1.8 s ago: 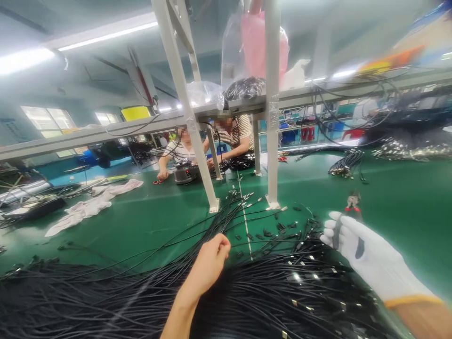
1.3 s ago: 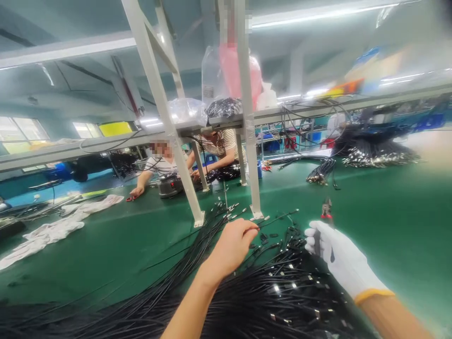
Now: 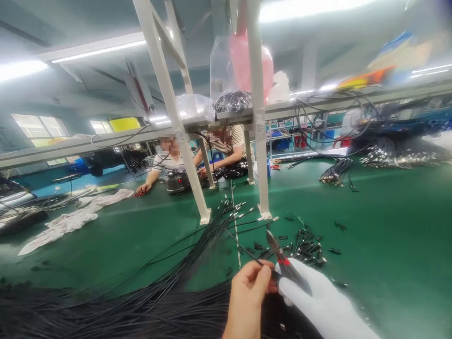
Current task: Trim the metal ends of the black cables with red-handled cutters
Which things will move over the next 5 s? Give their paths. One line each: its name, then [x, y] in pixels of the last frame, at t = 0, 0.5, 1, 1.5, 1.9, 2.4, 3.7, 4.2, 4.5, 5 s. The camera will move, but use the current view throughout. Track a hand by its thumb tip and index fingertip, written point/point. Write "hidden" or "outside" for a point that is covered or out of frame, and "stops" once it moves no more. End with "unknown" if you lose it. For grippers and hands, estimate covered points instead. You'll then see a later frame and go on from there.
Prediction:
red-handled cutters: [284, 262] [274, 268] [272, 267] [273, 267] [274, 269] [276, 271] [275, 270] [276, 276] [278, 281] [278, 283]
black cable with metal end: [257, 262] [228, 250] [231, 252] [233, 254] [233, 254] [233, 255] [242, 254] [248, 264] [247, 269] [243, 266]
left hand: [270, 264]/[272, 266] [242, 251]/[243, 253] [245, 252]/[246, 257] [246, 254]/[247, 260] [246, 254]/[247, 261] [246, 254]/[248, 262] [251, 258]/[253, 256] [258, 270]/[258, 274] [257, 273]/[257, 277] [256, 275]/[255, 279]
right hand: [280, 278]/[273, 272] [287, 275]/[281, 254] [285, 274]/[279, 249] [287, 271]/[281, 247] [287, 271]/[283, 253] [288, 273]/[284, 260] [287, 270]/[281, 247] [290, 274]/[279, 250] [292, 280]/[281, 259] [293, 280]/[287, 271]

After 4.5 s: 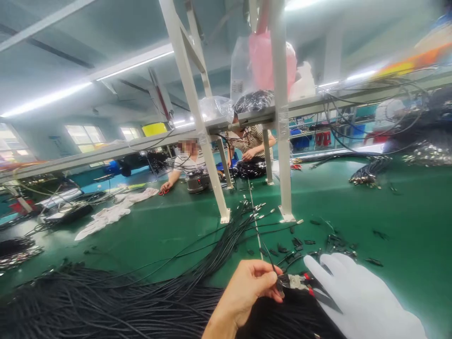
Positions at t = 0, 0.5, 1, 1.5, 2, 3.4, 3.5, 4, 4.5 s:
red-handled cutters: [305, 283] [306, 285] [307, 280] [303, 272] [301, 274] [303, 278] [302, 277] [307, 278] [305, 275]
black cable with metal end: [273, 267] [269, 264] [261, 255] [259, 249] [260, 249] [260, 251] [260, 251] [264, 251] [260, 256]
left hand: [284, 273]/[284, 277] [284, 274]/[281, 278] [269, 260]/[270, 262] [273, 255]/[270, 257] [275, 254]/[272, 259] [277, 254]/[276, 264] [277, 254]/[275, 266] [281, 261]/[281, 260] [278, 263]/[279, 258]
right hand: [321, 284]/[308, 260] [323, 284]/[315, 274] [316, 282]/[316, 277] [314, 280]/[307, 255] [310, 279]/[311, 260] [310, 279]/[322, 284] [311, 278]/[320, 280] [317, 279]/[324, 282] [312, 279]/[314, 269]

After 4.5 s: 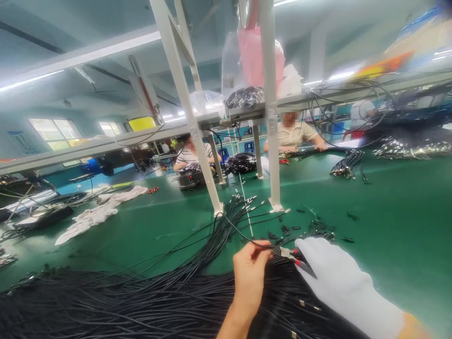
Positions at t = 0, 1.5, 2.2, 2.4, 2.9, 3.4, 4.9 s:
red-handled cutters: [294, 256] [284, 252] [281, 254] [281, 256] [282, 256] [289, 254] hidden
black cable with metal end: [254, 243] [239, 234] [253, 241] [254, 242] [254, 242] [255, 239] [271, 246]
left hand: [270, 248]/[271, 243] [253, 234]/[256, 241] [256, 235]/[258, 245] [260, 237]/[262, 249] [259, 235]/[264, 248] [269, 248]/[270, 263] [277, 250]/[282, 261]
right hand: [299, 259]/[301, 251] [292, 251]/[294, 253] [292, 252]/[286, 242] [292, 253]/[286, 244] [290, 254]/[284, 241] [292, 256]/[293, 255] unknown

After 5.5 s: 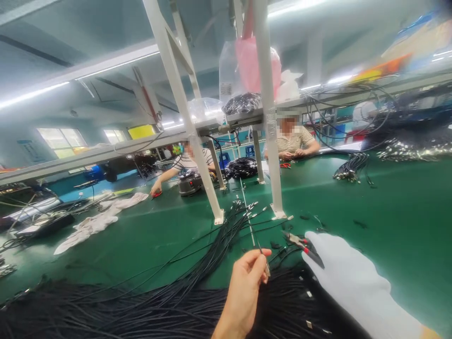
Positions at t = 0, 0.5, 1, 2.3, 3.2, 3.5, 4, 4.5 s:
red-handled cutters: [304, 245] [292, 268] [294, 272] [288, 277] [284, 277] [296, 244] [294, 255] [284, 272]
black cable with metal end: [260, 249] [247, 243] [249, 244] [248, 253] [244, 253] [218, 240] [244, 254] [254, 262]
left hand: [269, 252]/[272, 257] [257, 245]/[257, 246] [262, 249]/[261, 249] [252, 241]/[259, 257] [241, 234]/[244, 248] [211, 227]/[217, 237] [246, 243]/[245, 251] [255, 252]/[255, 266]
right hand: [310, 250]/[307, 239] [296, 273]/[291, 263] [297, 274]/[296, 276] [290, 279]/[300, 285] [291, 282]/[288, 273] [301, 254]/[303, 253] [300, 254]/[298, 240] [290, 270]/[283, 252]

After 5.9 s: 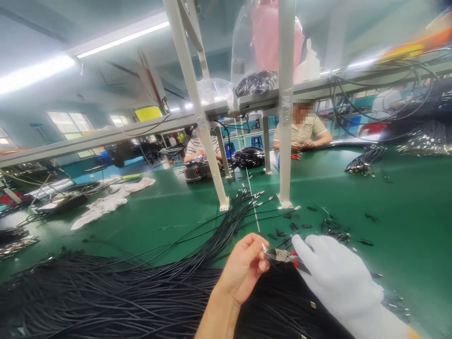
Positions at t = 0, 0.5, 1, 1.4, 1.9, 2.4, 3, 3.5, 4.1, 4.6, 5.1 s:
red-handled cutters: [291, 258] [296, 254] [337, 221] [354, 217] [356, 219] [354, 219] [359, 213] [322, 228] [314, 237] [297, 245] [302, 242]
black cable with metal end: [263, 247] [262, 247] [239, 217] [244, 154] hidden hidden hidden hidden hidden hidden hidden
black cable with metal end: hidden hidden hidden hidden hidden [229, 267] [248, 240] [282, 247] [278, 245] [255, 235] [256, 236]
left hand: [266, 236]/[265, 248] [263, 236]/[262, 249] [241, 215]/[241, 215] [245, 154]/[247, 153] [248, 234]/[246, 238] [226, 269]/[226, 274] [248, 241]/[251, 247] [275, 248]/[285, 254] [294, 243]/[289, 251] [268, 232]/[265, 239] [269, 234]/[268, 241]
right hand: [299, 252]/[296, 238] [299, 250]/[297, 241] [332, 220]/[334, 217] [346, 216]/[348, 220] [346, 216]/[349, 229] [346, 216]/[348, 227] [346, 214]/[346, 229] [309, 233]/[315, 248] [299, 249]/[297, 251] [307, 248]/[299, 230] [308, 245]/[306, 233]

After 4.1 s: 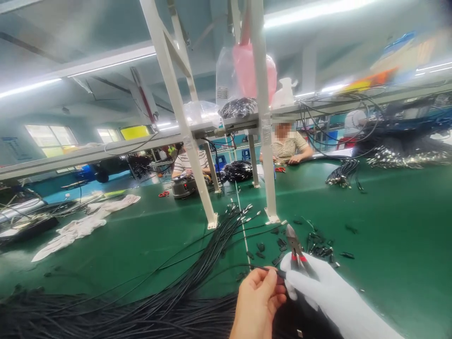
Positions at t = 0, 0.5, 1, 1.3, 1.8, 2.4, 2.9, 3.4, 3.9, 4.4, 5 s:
red-handled cutters: [298, 258] [284, 267] [289, 263] [285, 266] [283, 269] [283, 270] [281, 270] [282, 271] [284, 273] [283, 273] [280, 277]
black cable with metal end: [263, 268] [240, 259] [241, 260] [241, 260] [242, 260] [242, 260] [240, 259] [241, 260] [241, 261] [240, 267] [240, 255]
left hand: [277, 266]/[275, 275] [253, 255]/[251, 262] [253, 257]/[253, 265] [253, 257]/[254, 264] [256, 259]/[258, 264] [255, 257]/[255, 263] [254, 256]/[255, 264] [259, 261]/[256, 263] [257, 261]/[255, 263] [255, 265]/[257, 265] [251, 254]/[250, 262]
right hand: [284, 272]/[283, 274] [294, 270]/[285, 250] [295, 266]/[292, 252] [293, 267]/[290, 249] [291, 270]/[289, 253] [287, 271]/[291, 262] [288, 268]/[294, 270] [288, 270]/[288, 260] [288, 272]/[295, 272] [287, 276]/[296, 278] [285, 280]/[292, 278]

